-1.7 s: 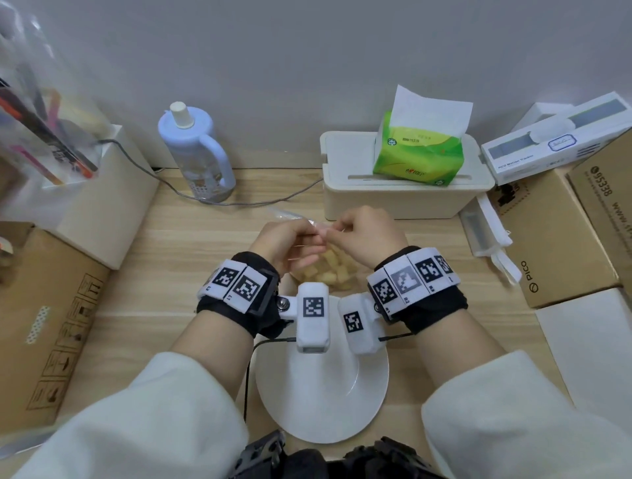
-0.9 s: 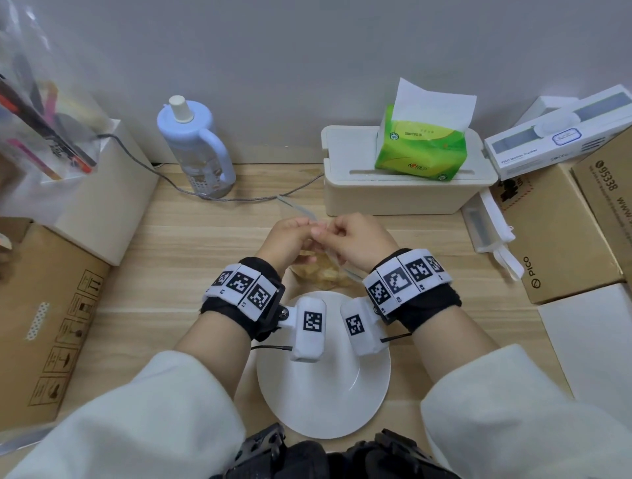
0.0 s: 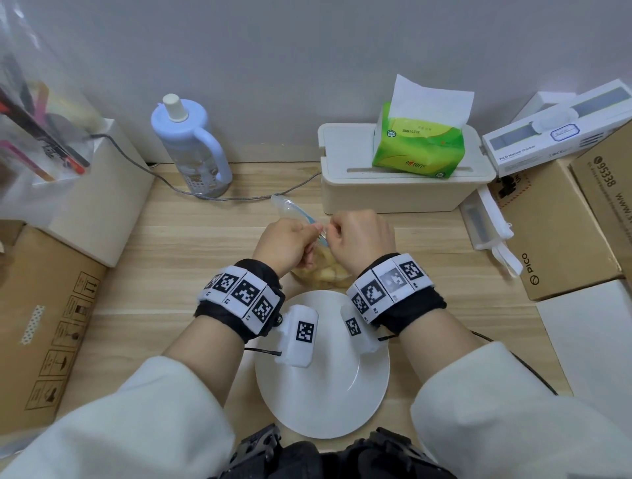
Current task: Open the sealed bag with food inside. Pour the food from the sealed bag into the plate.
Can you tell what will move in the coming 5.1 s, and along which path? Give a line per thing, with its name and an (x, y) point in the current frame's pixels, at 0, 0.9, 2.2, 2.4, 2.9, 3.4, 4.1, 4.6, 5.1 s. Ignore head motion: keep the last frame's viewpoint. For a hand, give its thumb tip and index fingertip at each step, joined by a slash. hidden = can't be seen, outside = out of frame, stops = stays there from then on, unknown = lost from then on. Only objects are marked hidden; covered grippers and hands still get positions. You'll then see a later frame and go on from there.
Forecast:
clear zip bag: (316, 247) (322, 237) (365, 276) (376, 322) (391, 356) (374, 358) (376, 354) (368, 349) (381, 344)
yellow food chunks: (321, 267) (320, 253) (403, 296) (408, 334) (417, 357) (398, 362) (373, 365) (358, 369) (364, 364)
left hand: (321, 221)/(310, 247) (292, 231)/(289, 245) (291, 264)/(319, 255) (302, 296)/(324, 286) (329, 308)/(335, 305) (299, 308)/(308, 306) (301, 311)/(308, 295) (283, 298)/(291, 292) (308, 298)/(310, 284)
right hand: (327, 221)/(332, 234) (368, 208)/(373, 221) (454, 281)/(387, 269) (461, 341)/(429, 295) (432, 378)/(469, 328) (402, 389)/(429, 319) (419, 376)/(449, 326) (408, 384)/(440, 328) (414, 378)/(449, 335)

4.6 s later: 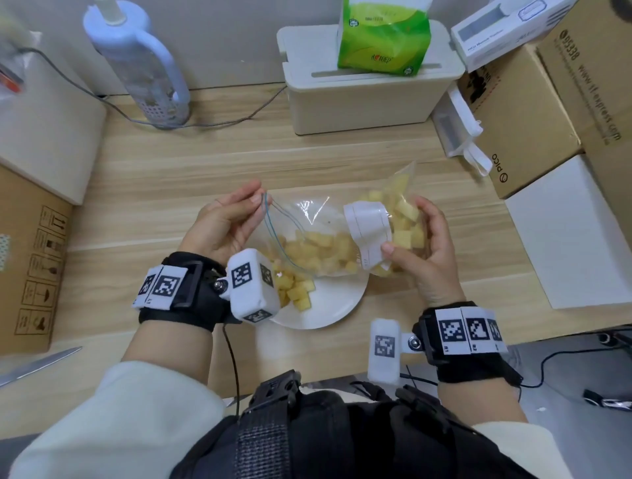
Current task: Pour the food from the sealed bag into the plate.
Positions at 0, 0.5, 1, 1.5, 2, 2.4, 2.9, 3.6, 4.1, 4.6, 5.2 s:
clear zip bag: (344, 232) (356, 229) (361, 230) (344, 237) (338, 241) (333, 234) (339, 221) (345, 224) (361, 206) (342, 189) (353, 190)
yellow food chunks: (336, 252) (342, 250) (337, 252) (316, 258) (310, 261) (307, 259) (306, 258) (317, 266) (317, 264) (306, 263) (303, 267)
left hand: (258, 203)/(263, 189) (283, 202)/(283, 187) (277, 202)/(280, 190) (278, 228)/(287, 215) (280, 228)/(283, 224) (280, 222)/(280, 221) (276, 220)/(276, 219) (286, 231)/(286, 228) (298, 209)/(297, 208) (274, 198)/(273, 198) (284, 204)/(285, 202)
right hand: (382, 252)/(408, 199) (387, 247)/(417, 201) (398, 241)/(434, 197) (384, 232)/(390, 221) (378, 223)/(399, 206) (363, 207)/(372, 181) (357, 254)/(377, 192) (381, 234)/(380, 205) (403, 219)/(407, 191) (375, 207)/(379, 178) (393, 199)/(409, 167)

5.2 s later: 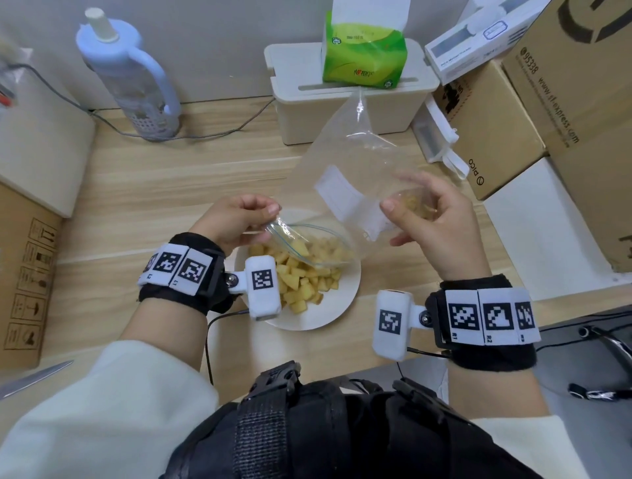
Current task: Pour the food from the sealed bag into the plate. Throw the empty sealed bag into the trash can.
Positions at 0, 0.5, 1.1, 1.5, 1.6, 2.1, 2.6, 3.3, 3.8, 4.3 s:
clear zip bag: (344, 193) (315, 214) (304, 185) (307, 175) (306, 170) (372, 144) (316, 123) (323, 109) (302, 108) (290, 175)
left hand: (278, 209)/(279, 207) (257, 216)/(259, 212) (247, 217)/(248, 216) (243, 215)/(245, 214) (241, 210)/(243, 209) (277, 174)/(309, 184) (254, 156)/(259, 135) (294, 164)/(290, 148) (241, 121)/(257, 134) (245, 152)/(257, 151)
right hand: (381, 198)/(394, 169) (381, 194)/(377, 168) (368, 149)/(381, 122) (372, 130)/(374, 127) (372, 120)/(381, 106) (390, 146)/(395, 131) (409, 167)/(445, 134) (372, 96)/(372, 89) (358, 141)/(352, 145) (327, 156)/(322, 151)

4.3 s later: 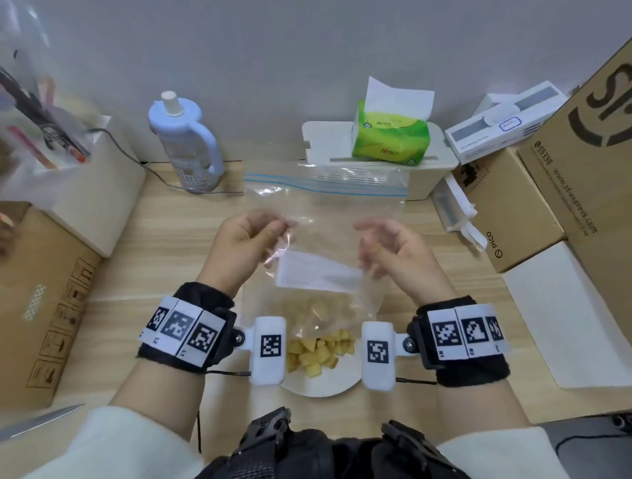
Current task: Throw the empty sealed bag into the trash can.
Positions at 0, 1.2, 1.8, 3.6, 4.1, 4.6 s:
clear zip bag: (321, 247) (334, 211) (351, 261) outside outside outside
left hand: (281, 222)/(294, 223) (283, 214)/(292, 205) (292, 219)/(304, 239) outside unknown
right hand: (358, 235)/(352, 229) (400, 212)/(383, 217) (403, 226)/(401, 209) (325, 383)/(320, 400) unknown

